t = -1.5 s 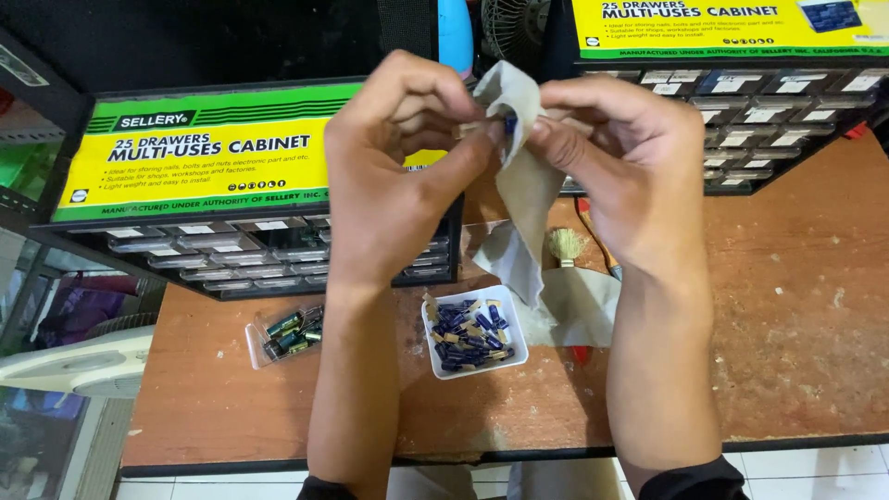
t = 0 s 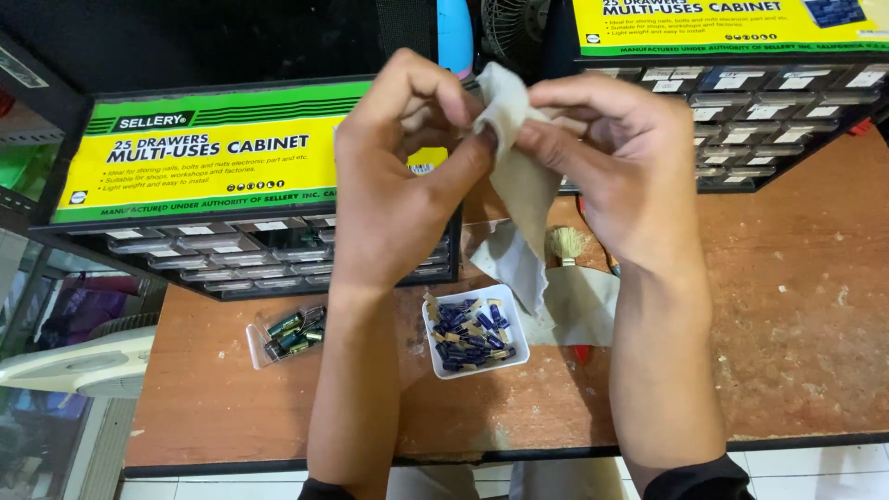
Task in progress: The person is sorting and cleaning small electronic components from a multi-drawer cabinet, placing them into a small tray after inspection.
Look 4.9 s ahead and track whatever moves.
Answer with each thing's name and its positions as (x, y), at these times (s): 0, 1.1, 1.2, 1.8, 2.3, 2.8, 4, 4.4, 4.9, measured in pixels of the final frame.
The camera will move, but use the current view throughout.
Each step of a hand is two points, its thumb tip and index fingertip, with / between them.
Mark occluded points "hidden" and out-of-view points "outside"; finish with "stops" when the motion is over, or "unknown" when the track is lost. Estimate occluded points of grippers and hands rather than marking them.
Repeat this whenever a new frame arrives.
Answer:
grey cleaning cloth: (525, 187) (525, 193) (531, 194) (525, 196) (560, 207) (530, 199) (526, 188) stops
blue capacitor with taped leads: (489, 132) hidden hidden hidden (525, 157) (498, 129) stops
left hand: (494, 128)/(462, 129) (492, 145)/(454, 130) (493, 130)/(453, 130) (492, 154)/(466, 120) (503, 160)/(457, 140) (498, 129)/(464, 115) (506, 131)/(473, 123) (500, 130)/(460, 119) (498, 127)/(452, 122)
right hand: (515, 135)/(522, 96) (515, 153)/(525, 109) (527, 153)/(538, 103) (510, 157)/(520, 112) (582, 161)/(571, 116) (515, 141)/(529, 108) (521, 140)/(537, 97) stops

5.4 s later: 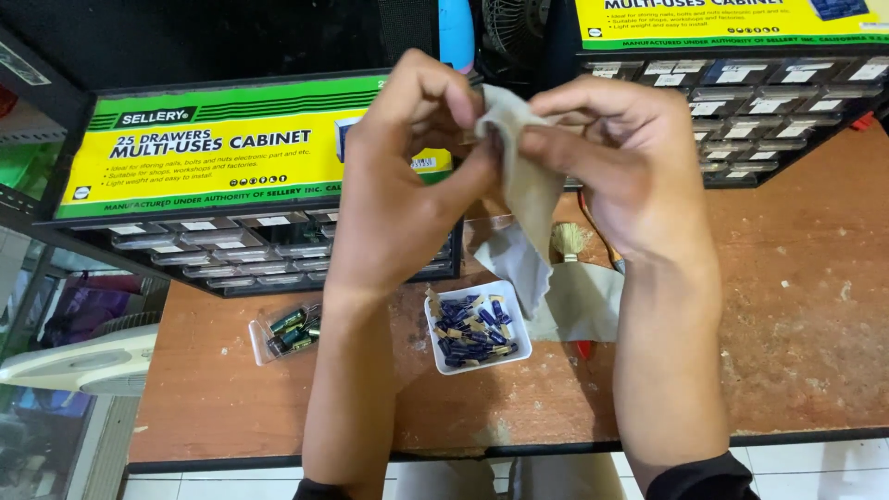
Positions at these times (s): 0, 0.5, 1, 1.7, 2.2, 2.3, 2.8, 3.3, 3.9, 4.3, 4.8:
grey cleaning cloth: (531, 192) (531, 194) (548, 168) (588, 137) (553, 153) (580, 135) (557, 186) (539, 185) (575, 189) (584, 180) (600, 186)
blue capacitor with taped leads: (493, 133) (516, 115) (540, 96) (546, 87) (520, 106) (503, 89) (521, 111) (493, 74) (565, 126) (564, 120) (576, 141)
left hand: (495, 141)/(467, 129) (497, 137)/(476, 99) (542, 118)/(516, 100) (551, 117)/(540, 75) (527, 114)/(530, 84) (520, 97)/(509, 69) (536, 131)/(522, 91) (514, 97)/(501, 55) (582, 158)/(550, 122) (566, 145)/(570, 94) (551, 154)/(587, 111)
right hand: (519, 141)/(523, 117) (507, 145)/(519, 116) (552, 94)/(556, 69) (643, 46)/(626, 30) (563, 81)/(569, 80) (606, 54)/(616, 42) (552, 135)/(542, 141) (528, 137)/(535, 140) (589, 131)/(583, 121) (590, 114)/(595, 111) (606, 133)/(596, 138)

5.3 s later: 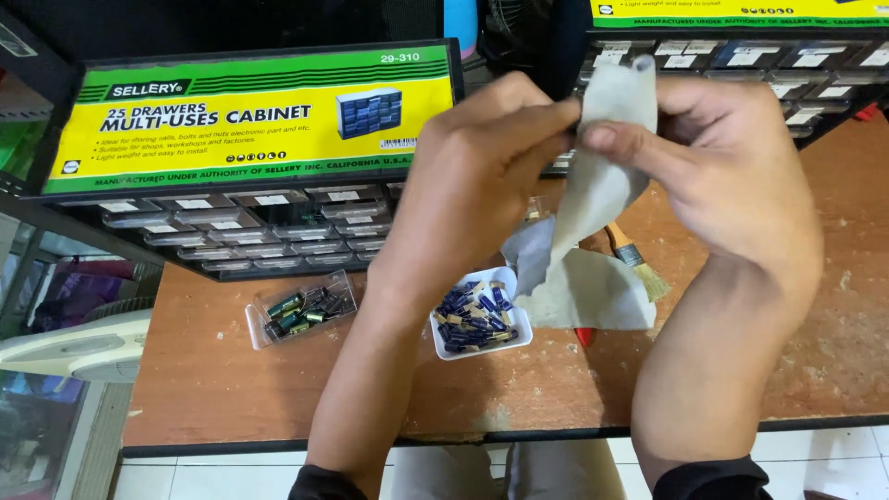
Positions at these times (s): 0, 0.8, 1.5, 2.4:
grey cleaning cloth: (600, 181) (556, 230) (646, 232) (567, 254)
left hand: (566, 133)/(577, 108) (533, 165)/(554, 126) (514, 222)/(535, 207) (508, 329)/(502, 302)
right hand: (584, 137)/(585, 129) (567, 167)/(583, 195) (656, 153)/(644, 168) (543, 180)/(563, 195)

